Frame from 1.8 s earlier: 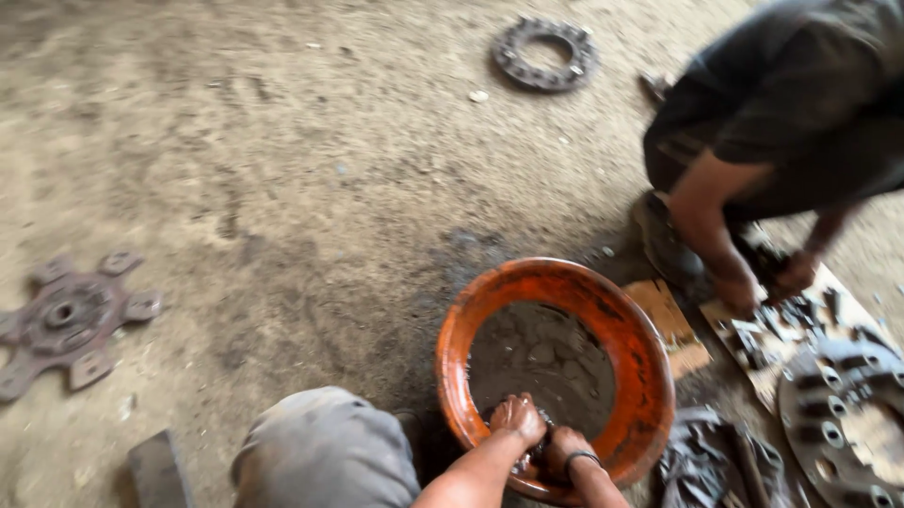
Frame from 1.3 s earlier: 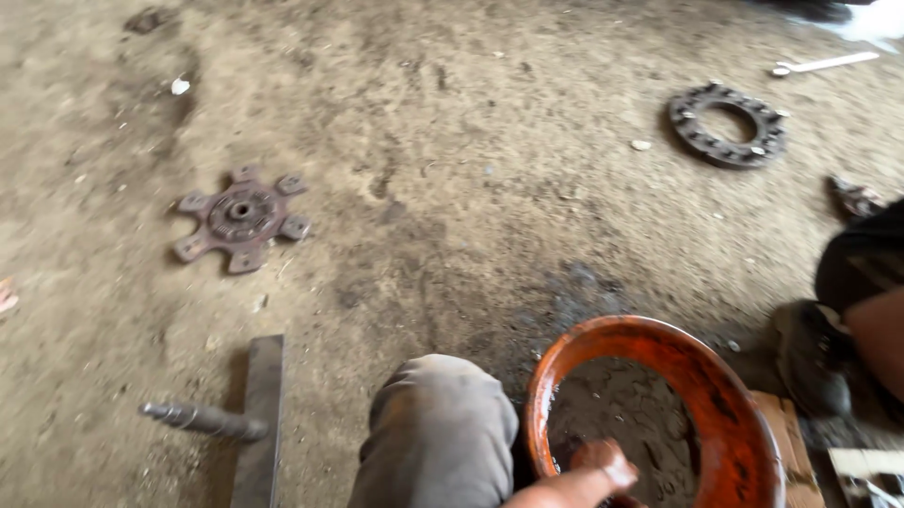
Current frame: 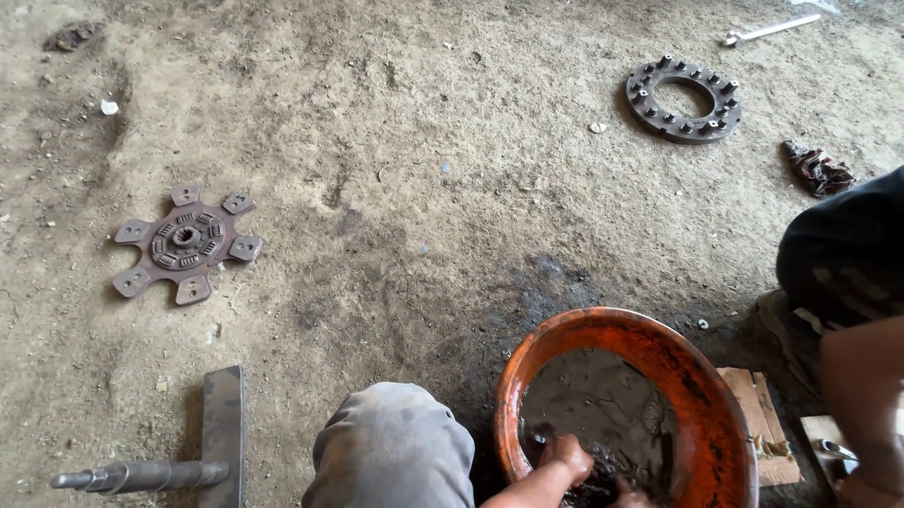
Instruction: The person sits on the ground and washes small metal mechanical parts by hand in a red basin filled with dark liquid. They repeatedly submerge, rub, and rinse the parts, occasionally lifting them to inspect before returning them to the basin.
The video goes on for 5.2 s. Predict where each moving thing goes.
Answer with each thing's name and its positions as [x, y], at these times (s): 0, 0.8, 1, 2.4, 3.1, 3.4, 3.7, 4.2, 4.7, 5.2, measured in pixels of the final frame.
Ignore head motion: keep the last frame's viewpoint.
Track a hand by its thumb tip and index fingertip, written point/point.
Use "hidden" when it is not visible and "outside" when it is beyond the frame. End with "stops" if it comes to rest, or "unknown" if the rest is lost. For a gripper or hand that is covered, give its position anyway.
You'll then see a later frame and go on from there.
handful of small dark metal parts: [596, 473] [590, 483] [592, 478] [636, 433] [642, 422] [632, 424] [648, 451] [642, 452] [631, 452] [617, 441]
left hand: [590, 458]/[580, 469] [581, 457]/[574, 451] [583, 454]/[580, 448] [632, 417]/[637, 418] [631, 407]/[626, 433] [632, 393]/[627, 425] [646, 441]/[640, 453] [637, 431]/[645, 446] [633, 420]/[630, 445] [606, 403]/[614, 431]
right hand: [599, 480]/[604, 477] [598, 483]/[599, 481] [591, 477]/[588, 473] [661, 434]/[651, 436] [657, 428]/[666, 436] [645, 433]/[642, 436] [658, 450]/[663, 451] [646, 452]/[648, 455] [641, 455]/[645, 464] [625, 438]/[624, 449]

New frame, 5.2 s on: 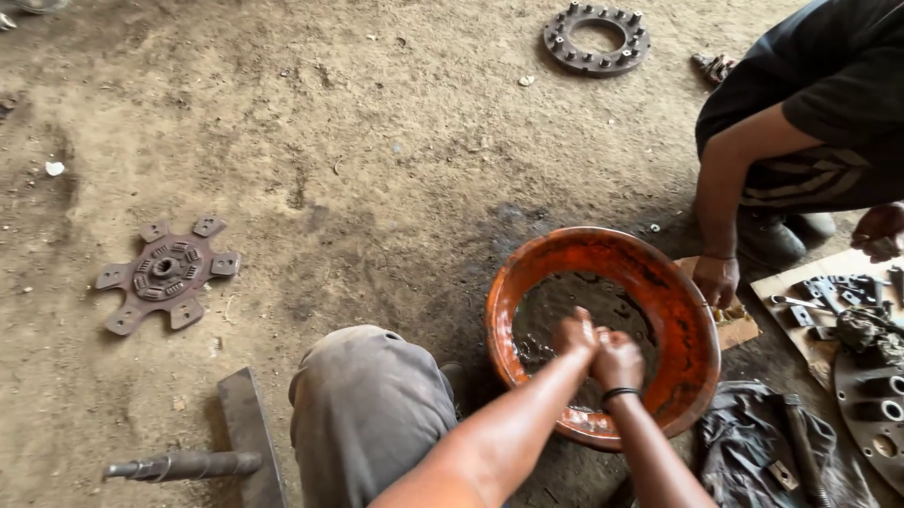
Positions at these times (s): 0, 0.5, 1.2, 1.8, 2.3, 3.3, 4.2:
handful of small dark metal parts: [596, 336] [600, 346] [619, 360] [582, 377] [577, 354] [612, 351] [598, 336]
left hand: [579, 307]/[592, 328] [588, 319]/[598, 335] [610, 354]/[611, 360] [584, 355]/[584, 359] [566, 339]/[568, 343] [603, 347]/[604, 356] [585, 329]/[590, 335]
right hand: [602, 330]/[605, 341] [608, 341]/[608, 353] [623, 346]/[626, 364] [597, 389]/[601, 390] [582, 350]/[581, 350] [617, 340]/[624, 349] [596, 335]/[595, 341]

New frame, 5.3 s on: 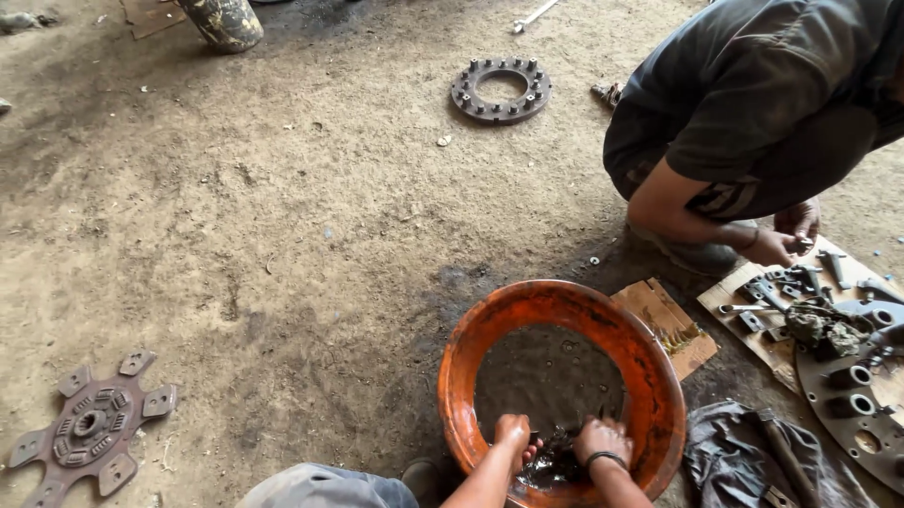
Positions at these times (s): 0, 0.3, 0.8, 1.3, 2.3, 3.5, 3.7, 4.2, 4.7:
handful of small dark metal parts: [534, 446] [528, 439] [535, 424] [558, 417] [586, 432] [516, 415] [544, 407] [537, 408] [521, 426]
left hand: [523, 419]/[531, 428] [525, 416]/[527, 422] [545, 408]/[549, 417] [563, 407]/[561, 414] [583, 414]/[574, 418] [522, 398]/[527, 412] [539, 396]/[540, 413] [530, 397]/[527, 412] [534, 399]/[532, 407]
right hand: [577, 440]/[582, 425] [545, 460]/[548, 448] [537, 403]/[553, 410] [568, 392]/[558, 406] [590, 416]/[599, 427] [522, 405]/[530, 419] [552, 385]/[563, 399] [542, 384]/[554, 398] [564, 432]/[580, 418]

